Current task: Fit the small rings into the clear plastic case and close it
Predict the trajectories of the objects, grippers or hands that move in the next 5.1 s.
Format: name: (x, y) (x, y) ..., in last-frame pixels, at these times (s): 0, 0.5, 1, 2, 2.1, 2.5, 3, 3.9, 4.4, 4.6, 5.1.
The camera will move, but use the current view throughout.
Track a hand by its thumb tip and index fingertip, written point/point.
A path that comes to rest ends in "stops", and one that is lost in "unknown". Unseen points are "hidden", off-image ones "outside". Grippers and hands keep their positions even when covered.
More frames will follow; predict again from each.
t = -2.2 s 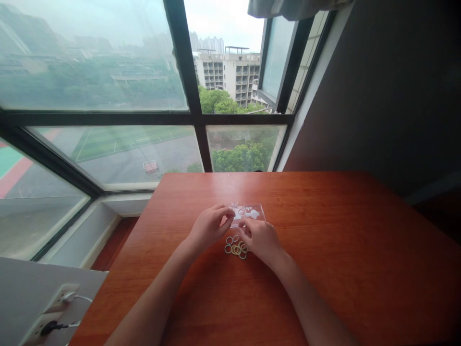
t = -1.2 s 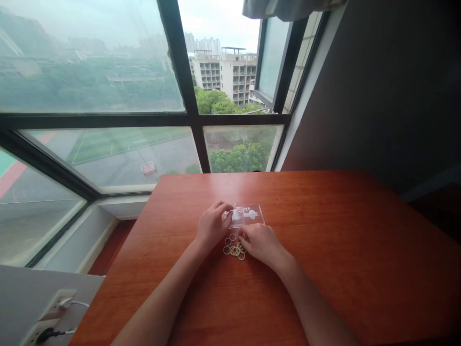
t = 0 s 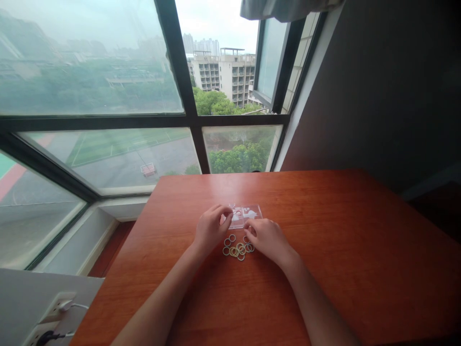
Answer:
pale blue small ring: (246, 239) (245, 238) (244, 221) (233, 211) hidden hidden hidden hidden hidden hidden hidden
yellow small ring: (236, 252) (236, 252) (236, 252) (236, 252) (236, 252) (236, 252) (236, 252) (239, 243) stops
left hand: (230, 215)/(232, 217) (228, 212)/(231, 209) (241, 222)/(243, 223) (231, 212)/(233, 210) (229, 212)/(232, 210) (222, 214)/(225, 214) (224, 234)/(225, 236) (232, 240)/(232, 246) (227, 236)/(229, 239) (230, 238)/(231, 241) (232, 237)/(233, 241)
right hand: (247, 230)/(246, 231) (249, 234)/(250, 237) (248, 221)/(248, 221) (246, 228)/(243, 229) (246, 229)/(243, 230) (246, 243)/(241, 243) (244, 237)/(242, 239) (247, 236)/(246, 238) (248, 236)/(247, 237) (253, 239)/(252, 242) (254, 241)/(250, 245)

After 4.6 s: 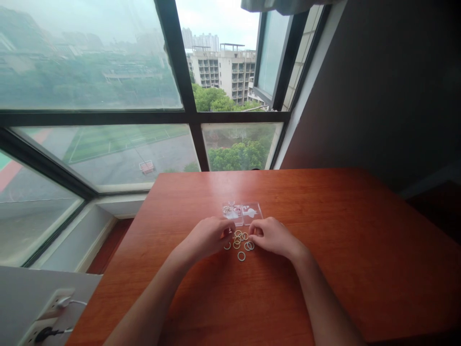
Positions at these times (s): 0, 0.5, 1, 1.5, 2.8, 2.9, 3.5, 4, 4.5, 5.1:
pale blue small ring: (251, 245) (251, 245) (250, 244) (249, 228) (235, 221) (229, 216) hidden hidden hidden hidden
pale green small ring: (227, 245) (227, 245) (227, 245) (229, 244) (233, 223) (228, 218) (226, 218) hidden hidden hidden
pale green small ring: (248, 246) (248, 246) (248, 246) (248, 246) (248, 246) (248, 246) (246, 249) (243, 227) (241, 223) (227, 217)
left hand: (229, 235)/(230, 239) (232, 235)/(233, 239) (221, 243)/(223, 246) (221, 245)/(222, 252) (231, 224)/(232, 227) (225, 220)/(227, 222) (221, 216)/(223, 217) (233, 222)/(234, 226) (239, 227)/(240, 231) (224, 219)/(226, 222)
right hand: (252, 237)/(252, 239) (253, 239)/(250, 243) (255, 241)/(251, 244) (253, 232)/(250, 235) (246, 226)/(244, 227) (248, 228)/(245, 229) (250, 246)/(247, 250) (247, 230)/(245, 233) (245, 225)/(242, 225) (242, 237)/(241, 239)

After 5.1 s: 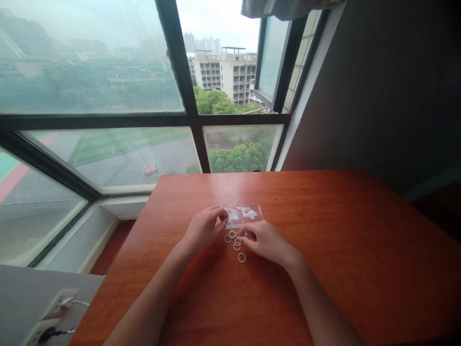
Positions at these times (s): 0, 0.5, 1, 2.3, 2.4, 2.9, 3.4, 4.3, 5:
pale green small ring: (241, 258) (243, 258) (241, 225) (227, 223) (227, 223) hidden hidden hidden hidden
pale green small ring: (232, 235) (232, 235) (232, 235) (232, 235) (232, 234) (231, 235) (230, 232) (226, 219) hidden
left hand: (224, 221)/(226, 223) (224, 220)/(226, 221) (241, 226)/(238, 229) (221, 219)/(225, 219) (222, 219)/(225, 220) (222, 233)/(223, 238) (222, 236)/(224, 238) (222, 220)/(224, 222) (223, 238)/(225, 241)
right hand: (242, 239)/(242, 241) (247, 255)/(245, 257) (244, 227)/(242, 226) (236, 237)/(234, 237) (235, 238)/(234, 240) (241, 246)/(238, 249) (234, 235)/(232, 235) (237, 227)/(235, 226) (246, 224)/(243, 223)

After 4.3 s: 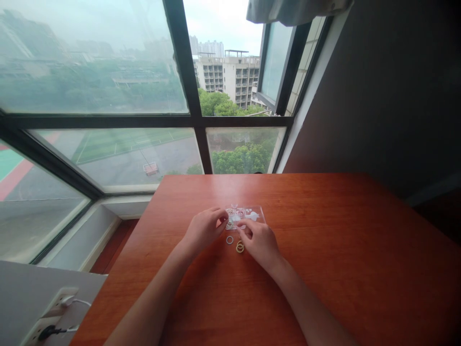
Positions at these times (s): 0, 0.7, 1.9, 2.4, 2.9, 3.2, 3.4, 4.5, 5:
pale green small ring: (230, 239) (230, 238) (230, 219) hidden hidden hidden hidden hidden hidden
pale green small ring: (247, 239) (247, 239) (246, 238) (247, 229) (243, 225) (237, 223) hidden hidden hidden
pale green small ring: hidden (243, 236) (243, 236) (243, 236) (243, 236) (243, 236) (243, 236) (242, 226) (240, 226)
left hand: (225, 221)/(226, 223) (226, 239)/(227, 242) (227, 220)/(229, 221) (233, 223)/(236, 224) (239, 229)/(241, 232) (234, 225)/(236, 228) (234, 226)/(237, 229) (239, 227)/(239, 230) (233, 229)/(235, 232)
right hand: (240, 229)/(237, 228) (248, 225)/(245, 225) (249, 238)/(248, 241) (251, 229)/(250, 232) (248, 228)/(246, 229) (248, 229)/(245, 229) (249, 229)/(248, 232) (246, 226)/(245, 227) (247, 231)/(247, 233)

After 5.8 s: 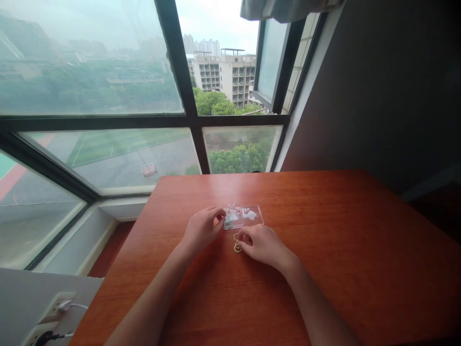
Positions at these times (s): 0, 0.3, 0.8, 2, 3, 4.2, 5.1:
yellow small ring: (236, 236) (236, 236) (236, 236) (236, 236) (241, 234) (235, 221) hidden
yellow small ring: (238, 245) (238, 245) (238, 245) (238, 245) (238, 245) (238, 245) (239, 227)
left hand: (221, 220)/(224, 220) (221, 222)/(225, 221) (224, 226)/(226, 227) (234, 222)/(234, 224) (229, 221)/(231, 220) (233, 223)/(234, 223) (235, 226)/(237, 228)
right hand: (242, 243)/(240, 243) (245, 245)/(242, 248) (244, 243)/(241, 244) (248, 225)/(246, 227) (245, 237)/(245, 240) (243, 238)/(241, 241) (243, 230)/(242, 231)

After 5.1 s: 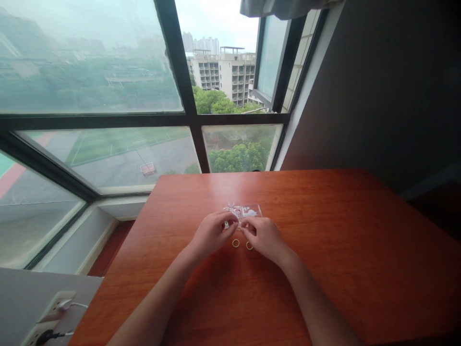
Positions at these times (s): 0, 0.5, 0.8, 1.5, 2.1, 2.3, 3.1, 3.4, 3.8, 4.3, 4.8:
yellow small ring: (236, 243) (236, 243) (236, 243) (236, 244) (236, 247) (236, 245) (240, 231) (240, 228) (239, 224) (236, 220) (236, 222)
left hand: (234, 225)/(237, 227) (234, 225)/(236, 227) (232, 221)/(234, 221) (227, 220)/(231, 220) (228, 221)/(232, 222) (228, 222)/(232, 222) (231, 224)/(236, 225) (232, 224)/(235, 225) (238, 225)/(238, 228) (232, 222)/(236, 222) (230, 220)/(233, 220)
right hand: (243, 229)/(242, 230) (246, 224)/(244, 223) (248, 225)/(245, 226) (239, 243)/(240, 244) (239, 243)/(239, 245) (240, 241)/(240, 243) (243, 233)/(244, 236) (244, 234)/(244, 237) (244, 228)/(240, 228) (248, 232)/(246, 234) (249, 240)/(249, 242)

